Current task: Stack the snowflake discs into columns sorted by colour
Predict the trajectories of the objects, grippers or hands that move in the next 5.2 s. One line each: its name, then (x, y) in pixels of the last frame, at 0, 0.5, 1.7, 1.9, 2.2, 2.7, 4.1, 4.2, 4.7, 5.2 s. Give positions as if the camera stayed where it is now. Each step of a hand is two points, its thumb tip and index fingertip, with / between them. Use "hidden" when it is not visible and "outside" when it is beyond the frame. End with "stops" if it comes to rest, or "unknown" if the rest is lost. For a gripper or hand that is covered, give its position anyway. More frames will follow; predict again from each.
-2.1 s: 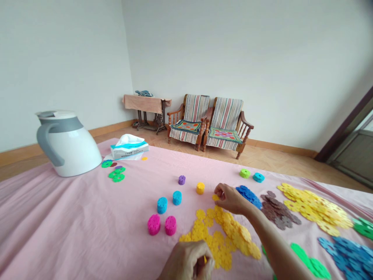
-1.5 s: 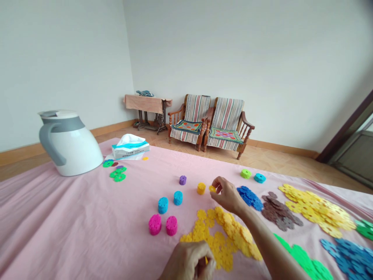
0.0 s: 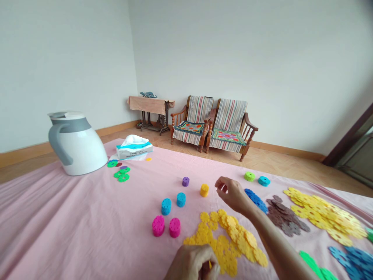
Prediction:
yellow snowflake disc: (222, 213) (224, 214) (205, 186) (205, 187) (205, 186) (205, 187) (205, 187) (205, 187) (205, 187) hidden
yellow snowflake disc: hidden hidden hidden hidden hidden (221, 210) (223, 196) (224, 197) (225, 199) (207, 185)
right hand: (220, 192)/(216, 191) (231, 224)/(225, 215) (207, 189)/(207, 185) (206, 189)/(207, 185) (208, 187)/(208, 184) (229, 215)/(224, 208) (228, 198)/(220, 196) (229, 200)/(220, 199) (227, 202)/(223, 200) (208, 187)/(208, 183)

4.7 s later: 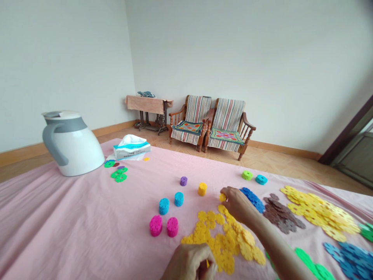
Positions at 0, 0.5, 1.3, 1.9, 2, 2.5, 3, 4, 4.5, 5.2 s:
yellow snowflake disc: (223, 198) (205, 184) (203, 185) (203, 185) (203, 185) (203, 185) (203, 185) hidden hidden hidden
yellow snowflake disc: hidden hidden hidden (223, 207) (222, 207) (217, 202) (216, 190) (209, 185) (203, 183) (203, 185)
right hand: (225, 201)/(221, 199) (206, 186)/(206, 182) (209, 185)/(208, 182) (227, 212)/(223, 206) (225, 211)/(222, 205) (219, 205)/(218, 201) (218, 195)/(215, 189) (210, 189)/(210, 184) (203, 187)/(203, 182) (205, 186)/(204, 181)

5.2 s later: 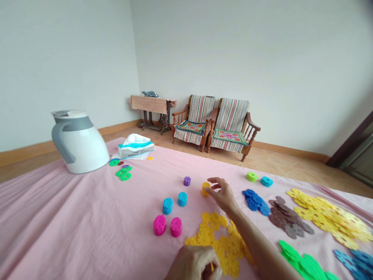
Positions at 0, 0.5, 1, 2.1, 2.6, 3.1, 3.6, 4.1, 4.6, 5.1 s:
yellow snowflake disc: hidden hidden hidden hidden hidden hidden hidden hidden (244, 235) (206, 208)
left hand: (208, 273)/outside (209, 274)/outside (208, 274)/outside (213, 263)/(217, 276) (217, 279)/(230, 249) (224, 271)/(233, 243) (231, 264)/(233, 235) (216, 253)/(226, 265) outside (219, 263)/outside
right hand: (209, 187)/(208, 182) (213, 193)/(205, 188) (204, 199)/(200, 188) (233, 201)/(225, 198) (246, 225)/(228, 213) (242, 226)/(223, 208) (246, 216)/(234, 208) (244, 239)/(234, 227) (245, 231)/(243, 232) (211, 205)/(209, 204)

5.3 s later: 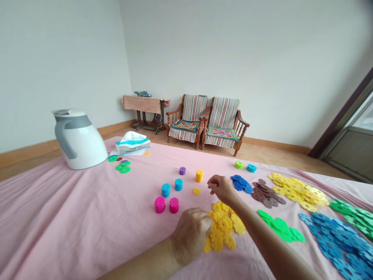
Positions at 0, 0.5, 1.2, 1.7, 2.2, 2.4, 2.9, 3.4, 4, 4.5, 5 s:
yellow snowflake disc: hidden hidden (207, 211) (199, 183) (198, 187) (198, 188) (198, 189) hidden hidden hidden hidden
yellow snowflake disc: hidden hidden hidden hidden hidden hidden hidden (217, 202) (210, 199) (197, 189) (196, 190)
left hand: (206, 225)/(205, 237) (201, 220)/(207, 230) (209, 215)/(215, 210) (200, 187)/(203, 184) (197, 190)/(198, 188) (197, 191)/(198, 189) (198, 193)/(199, 190) (218, 211)/(218, 204) (211, 201)/(213, 198) (196, 191)/(199, 190) (199, 186)/(205, 185)
right hand: (211, 187)/(208, 186) (228, 207)/(226, 206) (213, 205)/(208, 200) (226, 187)/(223, 189) stops

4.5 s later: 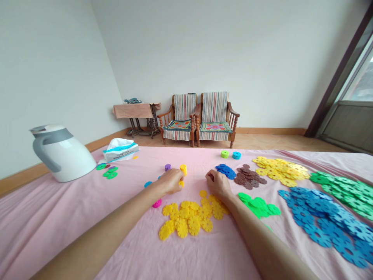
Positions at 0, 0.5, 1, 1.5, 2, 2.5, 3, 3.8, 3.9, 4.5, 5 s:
yellow snowflake disc: (203, 194) (203, 194) (203, 193) (198, 191) (196, 187) (197, 190) (179, 183) (176, 184) stops
yellow snowflake disc: hidden hidden hidden hidden hidden hidden hidden hidden (184, 206) (183, 203) (179, 198)
left hand: (179, 185)/(182, 184) (179, 180)/(185, 178) (174, 217)/(174, 231) (170, 220)/(171, 232) (167, 224)/(169, 233) (163, 224)/(164, 232) (164, 224)/(163, 231) (163, 224)/(161, 230) stops
right hand: (209, 177)/(207, 179) (209, 178)/(207, 179) (209, 197)/(202, 191) (201, 193)/(198, 191) (199, 185)/(194, 184) (199, 193)/(196, 191) (179, 185)/(180, 182) (181, 186)/(182, 185) (183, 193)/(183, 193) (186, 209)/(184, 202) (183, 201)/(181, 195)

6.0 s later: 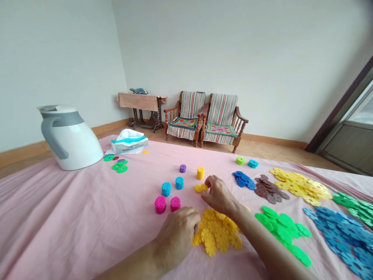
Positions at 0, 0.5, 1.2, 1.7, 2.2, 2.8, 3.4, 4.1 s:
yellow snowflake disc: hidden hidden hidden hidden hidden hidden (214, 224) (203, 188)
left hand: (191, 229)/(194, 236) (190, 230)/(193, 235) (185, 228)/(195, 233) (186, 227)/(194, 234) (186, 228)/(197, 233) (187, 230)/(198, 235) (184, 233)/(193, 241) (181, 234)/(192, 240)
right hand: (207, 191)/(206, 188) (202, 190)/(199, 187) (210, 181)/(215, 190) (210, 181)/(212, 190) (222, 201)/(220, 203) (230, 252)/(221, 237) (216, 236)/(211, 225) (205, 194)/(206, 190)

